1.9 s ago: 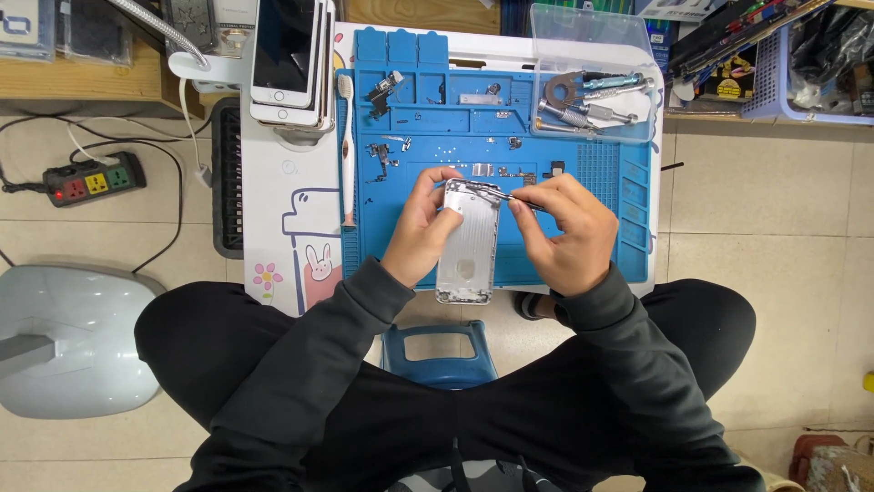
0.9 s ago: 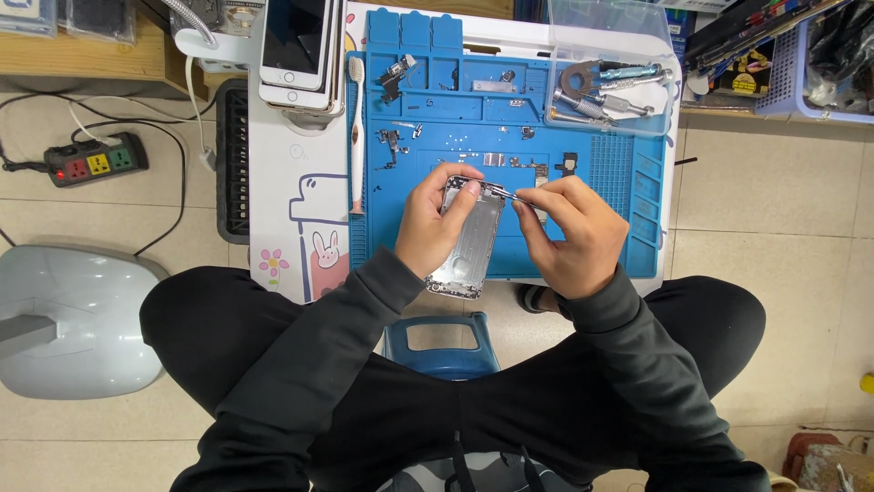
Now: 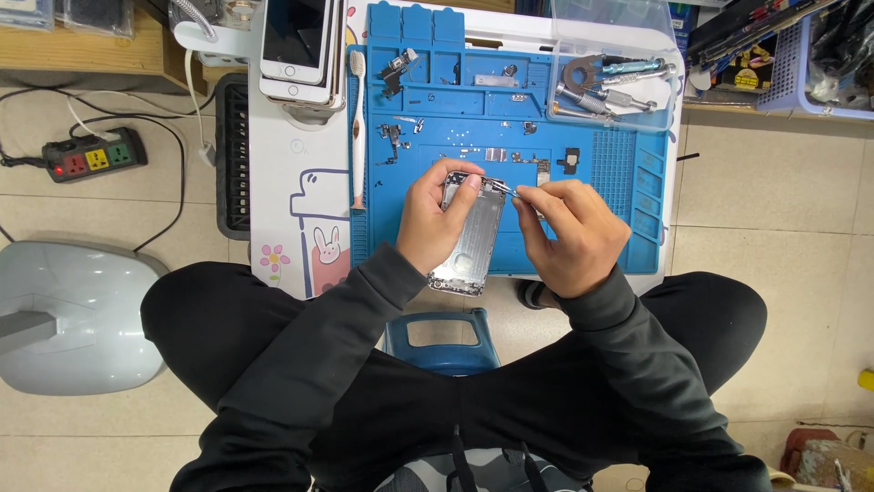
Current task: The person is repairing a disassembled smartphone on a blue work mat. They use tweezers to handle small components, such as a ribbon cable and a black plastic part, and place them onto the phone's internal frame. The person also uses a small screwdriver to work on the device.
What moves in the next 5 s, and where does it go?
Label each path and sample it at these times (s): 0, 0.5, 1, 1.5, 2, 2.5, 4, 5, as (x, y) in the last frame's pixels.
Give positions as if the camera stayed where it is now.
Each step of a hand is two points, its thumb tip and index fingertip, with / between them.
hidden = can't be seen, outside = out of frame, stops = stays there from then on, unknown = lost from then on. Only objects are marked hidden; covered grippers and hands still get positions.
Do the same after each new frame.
silver phone rear housing: (467, 234) (468, 238) (468, 238) (464, 237) (460, 233) (485, 204) (512, 178) (516, 182)
curved metal tweezers: (515, 193) (520, 194) (519, 197) (521, 194) (530, 180) (530, 200) (558, 188) (557, 190)
left hand: (475, 174)/(482, 168) (476, 175)/(485, 164) (475, 188)/(493, 172) (473, 185)/(489, 175) (459, 179)/(475, 173) (485, 185)/(485, 161) (499, 214)/(494, 188) (493, 217)/(494, 195)
right hand: (526, 193)/(517, 190) (523, 193)/(518, 188) (521, 194)/(517, 190) (523, 191)/(519, 188) (523, 192)/(518, 184) (507, 197)/(522, 227) (536, 176)/(543, 210) (533, 182)/(547, 215)

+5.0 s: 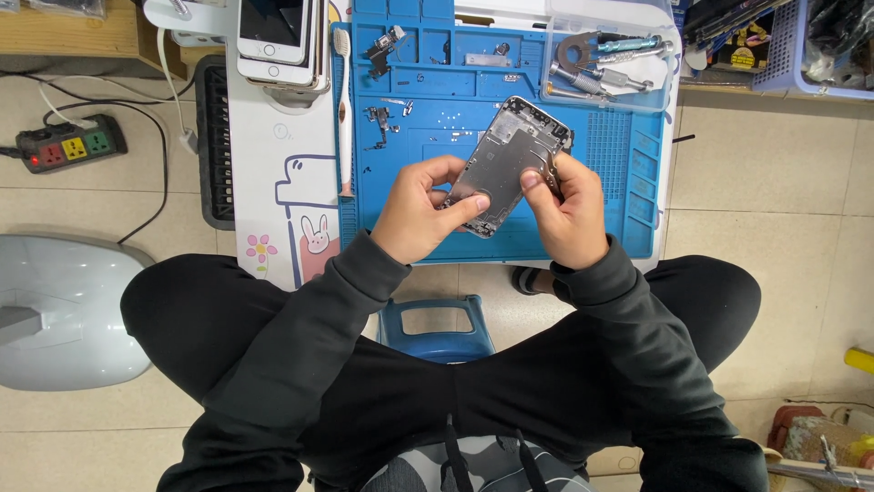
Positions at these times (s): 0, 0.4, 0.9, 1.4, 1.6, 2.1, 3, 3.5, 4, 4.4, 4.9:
silver phone rear housing: (508, 167) (504, 171) (489, 193) (465, 217) (468, 218) (469, 217) (466, 226) (464, 222) stops
curved metal tweezers: (550, 175) (549, 173) (531, 172) (518, 146) (478, 105) (427, 81) (451, 105) (442, 99) (437, 103) (452, 103) (507, 173)
left hand: (485, 204)/(486, 181) (489, 206)/(483, 190) (493, 201)/(473, 159) (452, 169)/(459, 147) (456, 172)/(463, 149) (455, 173)/(472, 169) (469, 188)/(479, 179) (464, 186)/(474, 175) (464, 187)/(473, 174) (459, 171)/(466, 166) (474, 172)/(480, 163)
right hand: (526, 166)/(541, 201) (524, 163)/(535, 196) (510, 178)/(517, 206) (514, 149)/(508, 143) (470, 105)/(472, 96) (432, 84)/(427, 81) (454, 106)/(449, 99) (447, 105)/(440, 98) (445, 107)/(440, 100) (456, 104)/(450, 104) (515, 173)/(503, 173)

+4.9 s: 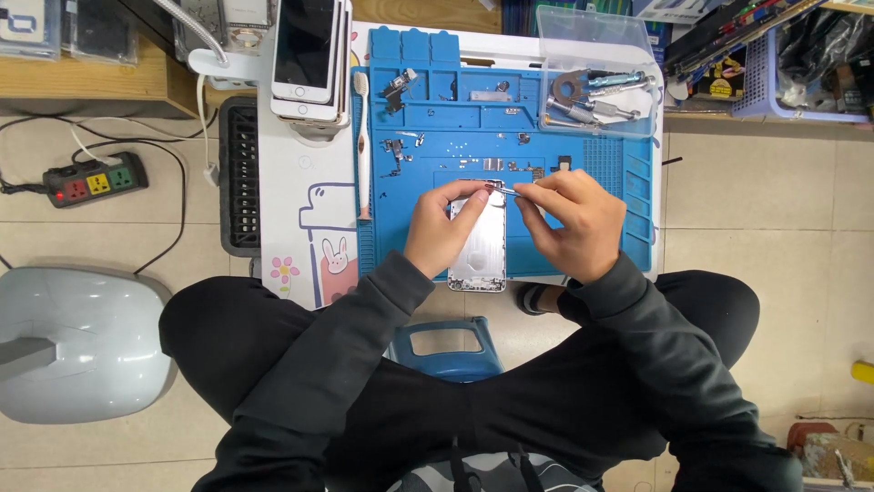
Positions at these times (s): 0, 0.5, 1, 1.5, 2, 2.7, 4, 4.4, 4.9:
curved metal tweezers: (518, 193) (531, 196) (528, 193) (507, 199) (501, 200) (509, 202) (509, 203) (507, 202) (518, 205)
left hand: (487, 193)/(491, 185) (485, 187)/(497, 184) (476, 200)/(479, 181) (479, 212)/(484, 186) (473, 199)/(488, 189) (474, 195)/(491, 190) (474, 198)/(492, 190) (475, 202)/(491, 190) (467, 206)/(485, 192)
right hand: (525, 192)/(514, 193) (529, 194)/(523, 189) (532, 190)/(522, 188) (515, 195)/(507, 196) (510, 199)/(505, 199) stops

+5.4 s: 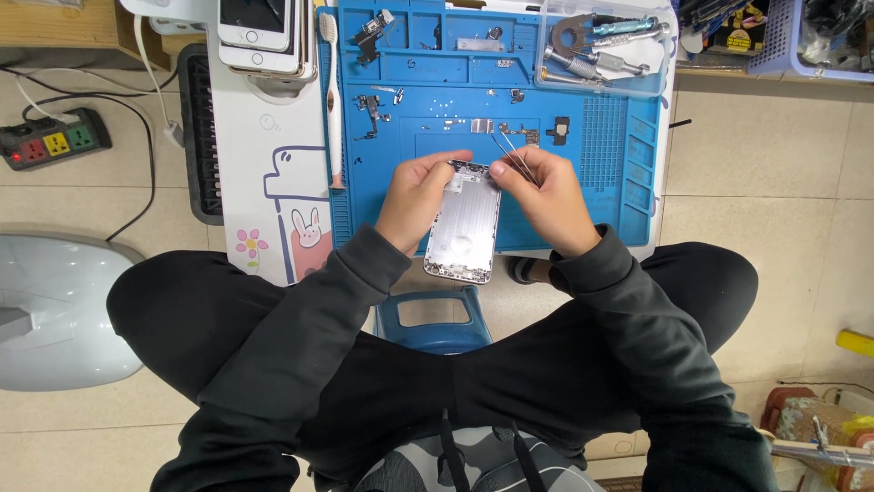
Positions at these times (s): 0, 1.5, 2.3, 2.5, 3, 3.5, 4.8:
silver phone rear housing: (463, 223) (452, 162) (449, 169) stops
curved metal tweezers: (518, 161) (579, 111) (620, 122) (617, 133) (603, 130) (602, 134) (582, 116)
black ribbon cable assembly: (371, 34) (371, 34) (371, 34) (371, 34) (371, 34) (371, 34) (390, 30)
left hand: (448, 173)/(468, 156) (455, 138)/(467, 134) (453, 139)/(461, 135) (425, 115)/(426, 106) (366, 120)/(353, 89) (380, 79)/(379, 61) (412, 74)/(397, 47)
right hand: (493, 160)/(494, 175) (588, 114)/(559, 117) (616, 134)/(622, 126) (613, 141)/(622, 136) (605, 142)/(612, 142) (604, 141)/(611, 143) (586, 127)/(583, 122)

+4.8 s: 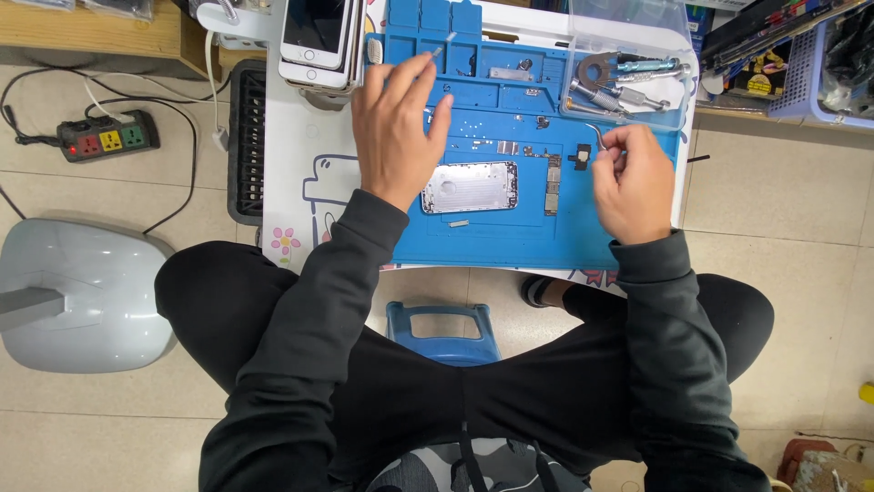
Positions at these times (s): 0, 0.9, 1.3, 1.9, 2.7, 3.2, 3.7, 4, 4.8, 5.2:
curved metal tweezers: (604, 144) (545, 197) (523, 128) (470, 97) (477, 96) (481, 98) (473, 92) (523, 123) (556, 171) (554, 178)
black ribbon cable assembly: (433, 56) (496, 187) (447, 138) (395, 52) (416, 82) (366, 30) (369, 40) (426, 55) (510, 136) (513, 180)
left hand: (450, 96)/(438, 70) (519, 191)/(523, 176) (439, 113)/(437, 88) (399, 73)/(398, 59) (411, 86)/(407, 68) (383, 72)/(390, 56) (384, 77)/(370, 48) (437, 102)/(429, 76) (515, 168)/(516, 146) (517, 170)/(525, 159)
right hand: (608, 154)/(605, 148) (510, 186)/(509, 190) (532, 131)/(529, 119) (468, 97)/(463, 89) (475, 96)/(468, 88) (468, 95)/(467, 97) (470, 95)/(468, 92) (511, 117)/(509, 95) (555, 169)/(553, 165) (549, 177)/(546, 173)

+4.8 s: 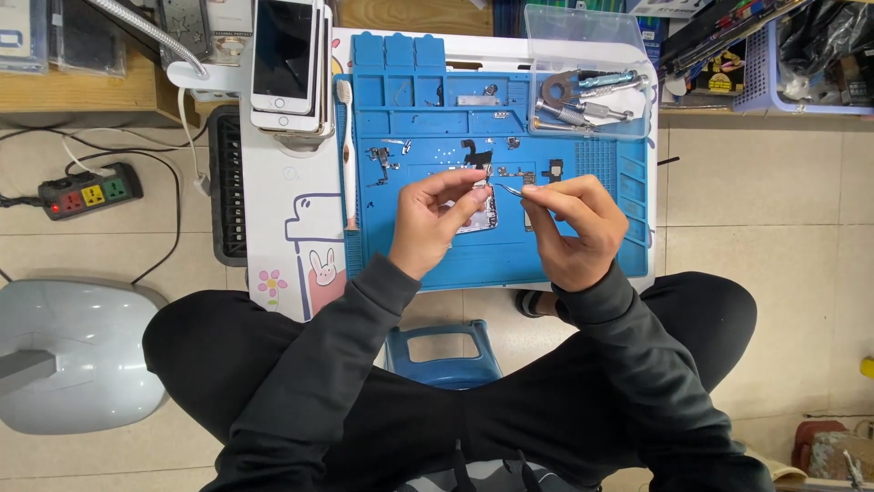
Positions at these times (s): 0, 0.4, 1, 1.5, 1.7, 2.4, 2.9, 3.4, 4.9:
curved metal tweezers: (526, 195) (524, 202) (517, 210) (517, 220) (523, 207) (525, 210) (518, 210) stops
black ribbon cable assembly: (479, 164) (486, 207) (484, 220) (462, 229) (464, 230) (474, 227) (476, 224) stops
left hand: (487, 194)/(486, 172) (488, 197)/(496, 185) (483, 205)/(495, 184) (470, 207)/(489, 203) (477, 209)/(493, 201) (481, 213)/(489, 200) (485, 207)/(503, 196) (487, 208)/(504, 202) (493, 219)/(499, 210)
right hand: (524, 192)/(521, 190) (519, 202)/(516, 199) (525, 201)/(513, 208) (532, 210)/(514, 217) (522, 205)/(513, 204) (533, 206)/(521, 207) (528, 207)/(515, 213) stops

